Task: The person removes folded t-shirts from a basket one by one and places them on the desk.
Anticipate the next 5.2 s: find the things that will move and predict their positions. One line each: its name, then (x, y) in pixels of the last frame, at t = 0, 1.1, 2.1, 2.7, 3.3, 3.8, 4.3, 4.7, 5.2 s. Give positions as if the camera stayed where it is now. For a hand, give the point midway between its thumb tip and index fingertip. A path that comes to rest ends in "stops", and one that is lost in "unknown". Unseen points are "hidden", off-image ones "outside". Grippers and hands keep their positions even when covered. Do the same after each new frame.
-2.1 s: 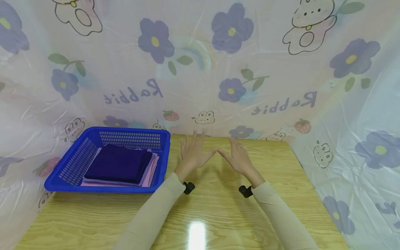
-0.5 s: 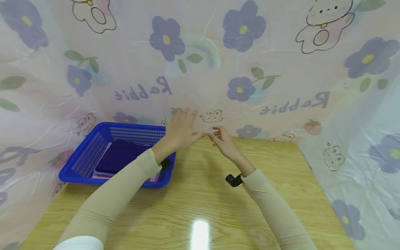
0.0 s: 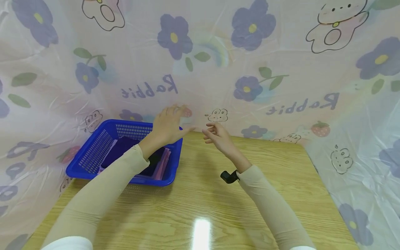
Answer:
left hand: (192, 116) (157, 116) (125, 133) (120, 138) (118, 142) stops
right hand: (206, 127) (182, 128) (162, 138) (159, 142) (160, 145) stops

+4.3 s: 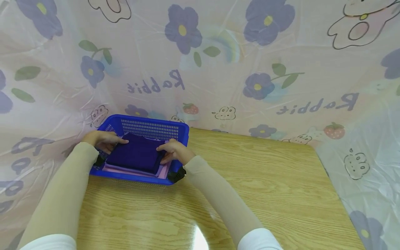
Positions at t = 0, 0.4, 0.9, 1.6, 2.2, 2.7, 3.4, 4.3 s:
dark purple folded t-shirt: (137, 153) (137, 153) (135, 152) (135, 149) (138, 144) (145, 140) (166, 137) (193, 139)
left hand: (121, 139) (120, 140) (120, 140) (118, 138) (119, 135) (126, 127) (144, 123) (174, 127)
right hand: (165, 146) (165, 146) (163, 145) (164, 141) (164, 137) (176, 132) (194, 133) (223, 130)

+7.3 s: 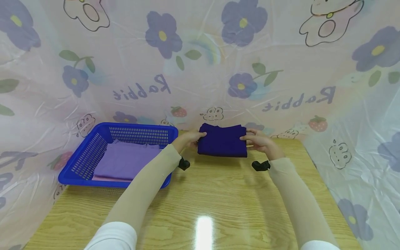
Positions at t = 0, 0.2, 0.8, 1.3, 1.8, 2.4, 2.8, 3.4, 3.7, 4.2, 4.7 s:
dark purple folded t-shirt: (223, 141) (222, 141) (221, 145) (222, 148) stops
left hand: (208, 135) (208, 136) (207, 139) (207, 143) (206, 144) (205, 145) (206, 143) (205, 134) (205, 130) (206, 127) (206, 124)
right hand: (246, 134) (245, 135) (243, 138) (242, 140) (241, 141) (242, 145) (244, 144) (248, 137) (247, 135) (243, 132) (236, 128)

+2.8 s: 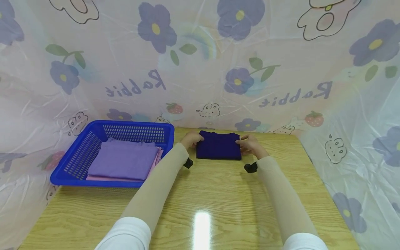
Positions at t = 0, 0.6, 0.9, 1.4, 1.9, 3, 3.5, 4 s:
left hand: (203, 140) (202, 132) (201, 127) (202, 124) (203, 121) (184, 112) (172, 111) (156, 111)
right hand: (241, 140) (245, 134) (244, 132) (240, 128) (233, 125) (214, 119) (203, 119) (186, 121)

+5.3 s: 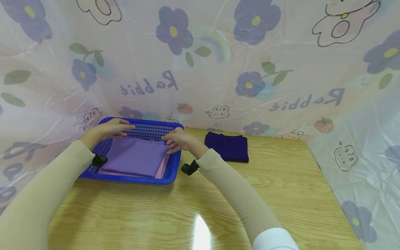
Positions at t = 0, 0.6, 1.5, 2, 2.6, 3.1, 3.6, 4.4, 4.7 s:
left hand: (131, 125) (122, 135) (114, 137) (113, 141) (115, 143) (114, 145) stops
right hand: (163, 139) (163, 140) (160, 144) (161, 145) (160, 146) (159, 148) (160, 146) (157, 150) (157, 150)

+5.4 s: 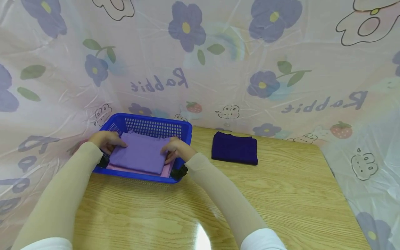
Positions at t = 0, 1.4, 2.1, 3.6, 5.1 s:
lavender folded t-shirt: (139, 153) (141, 152) (141, 151) (156, 138) (211, 150)
left hand: (122, 144) (125, 146) (123, 144) (137, 135) (188, 145)
right hand: (167, 148) (170, 146) (171, 145) (187, 131) (245, 143)

